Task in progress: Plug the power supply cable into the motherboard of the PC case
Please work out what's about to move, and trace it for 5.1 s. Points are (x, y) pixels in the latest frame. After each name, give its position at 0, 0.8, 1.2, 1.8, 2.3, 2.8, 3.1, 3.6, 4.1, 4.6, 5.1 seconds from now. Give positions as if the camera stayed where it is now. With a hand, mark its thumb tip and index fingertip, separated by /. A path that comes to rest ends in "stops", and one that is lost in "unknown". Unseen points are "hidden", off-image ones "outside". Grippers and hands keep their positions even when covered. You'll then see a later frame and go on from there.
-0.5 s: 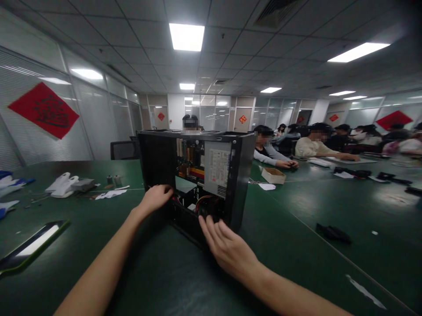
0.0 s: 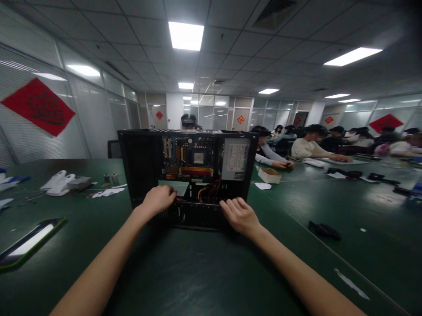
multicolored power supply cable with connector: (206, 193) (193, 188) (194, 177) (202, 180) (199, 180) (197, 178) (199, 179) (202, 181) (204, 174) (199, 175) (194, 181)
left hand: (176, 191)/(173, 195) (185, 180)/(184, 181) (198, 174)/(195, 171) (197, 187)/(200, 164) (196, 188)/(197, 166) (195, 186)/(197, 164) (199, 189)/(201, 166) (201, 195)/(202, 171) (190, 177)/(196, 170) (187, 176)/(189, 171) (187, 175)/(187, 172)
right hand: (226, 209)/(220, 203) (200, 193)/(199, 185) (193, 177)/(195, 185) (199, 172)/(202, 185) (196, 171)/(199, 187) (192, 181)/(187, 182) (198, 184)/(192, 184) (202, 192)/(197, 192) (198, 173)/(200, 176) (196, 166)/(194, 175) (198, 176)/(193, 167)

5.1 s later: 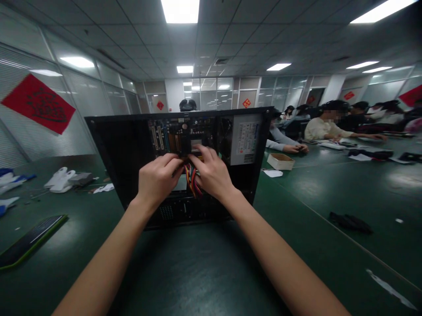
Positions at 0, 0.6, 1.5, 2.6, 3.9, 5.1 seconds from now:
multicolored power supply cable with connector: (191, 173) (196, 178) (196, 182) (194, 178) (197, 179) (204, 183)
left hand: (182, 167)/(182, 164) (190, 172)/(191, 172) (191, 174)/(192, 174) (190, 174)/(190, 174) (193, 173)/(193, 173) (196, 177)/(193, 183)
right hand: (195, 168)/(188, 156) (206, 174)/(206, 173) (204, 179)/(206, 177) (203, 174)/(200, 172) (208, 174)/(203, 173) (215, 180)/(222, 182)

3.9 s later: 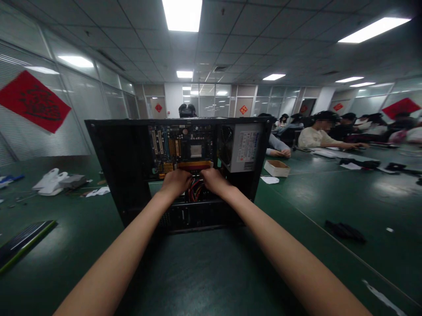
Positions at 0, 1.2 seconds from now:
multicolored power supply cable with connector: (195, 184) (203, 189)
left hand: (192, 178)/(192, 178) (195, 183)/(192, 189)
right hand: (207, 179)/(201, 179) (215, 187)/(221, 188)

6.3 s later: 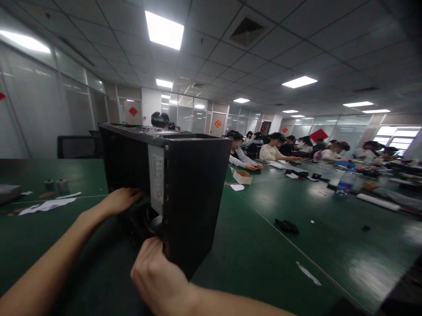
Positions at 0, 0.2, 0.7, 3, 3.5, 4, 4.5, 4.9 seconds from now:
black PC case: (165, 191) (165, 187) (158, 182) (159, 189) stops
left hand: (139, 196)/(140, 199) (140, 201)/(149, 193) (169, 214)/(151, 213) (163, 228)/(152, 221) (164, 228)/(153, 222) (161, 229)/(154, 222) (162, 231)/(157, 226) (163, 232)/(158, 227)
right hand: (136, 261)/(151, 249) (171, 232)/(179, 232) (198, 210)/(205, 211) unknown

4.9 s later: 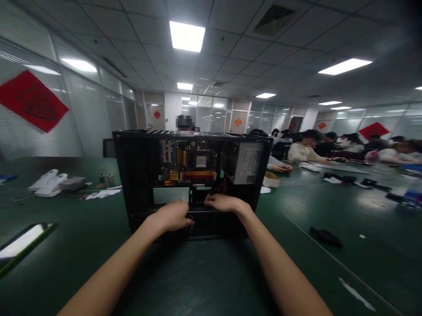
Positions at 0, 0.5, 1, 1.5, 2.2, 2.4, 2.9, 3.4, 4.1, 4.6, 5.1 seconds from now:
multicolored power supply cable with connector: (214, 193) (205, 194) (203, 187) (233, 184) (215, 186) (210, 187) (199, 188) (198, 188) (201, 189) (203, 190) (201, 194)
left hand: (190, 223)/(184, 218) (195, 214)/(192, 189) (188, 190)/(188, 186) (199, 218)/(208, 184) (194, 188)/(201, 168) (192, 191)/(202, 169) (192, 200)/(197, 180) (192, 201)/(198, 180) (191, 190)/(192, 186) (193, 185)/(196, 184) (192, 189)/(193, 186)
right hand: (201, 203)/(204, 209) (201, 198)/(200, 204) (201, 181)/(195, 190) (206, 180)/(213, 199) (202, 175)/(206, 197) (200, 175)/(200, 199) (190, 198)/(188, 199) (189, 196)/(193, 203) (202, 187)/(195, 182) (208, 188)/(204, 187) (208, 193)/(205, 192)

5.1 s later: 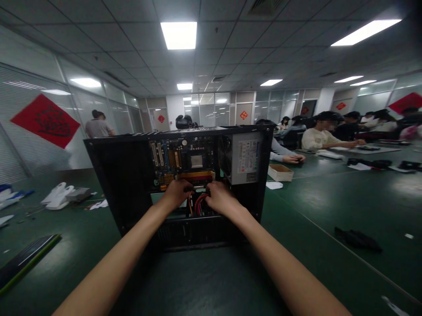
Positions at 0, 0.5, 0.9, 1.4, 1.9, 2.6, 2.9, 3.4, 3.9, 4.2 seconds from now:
right hand: (209, 196)/(207, 195) (208, 196)/(208, 195) (207, 197)/(208, 195) (207, 198)/(207, 196) (206, 199)/(207, 196) (205, 198)/(205, 197) (202, 189)/(199, 190) stops

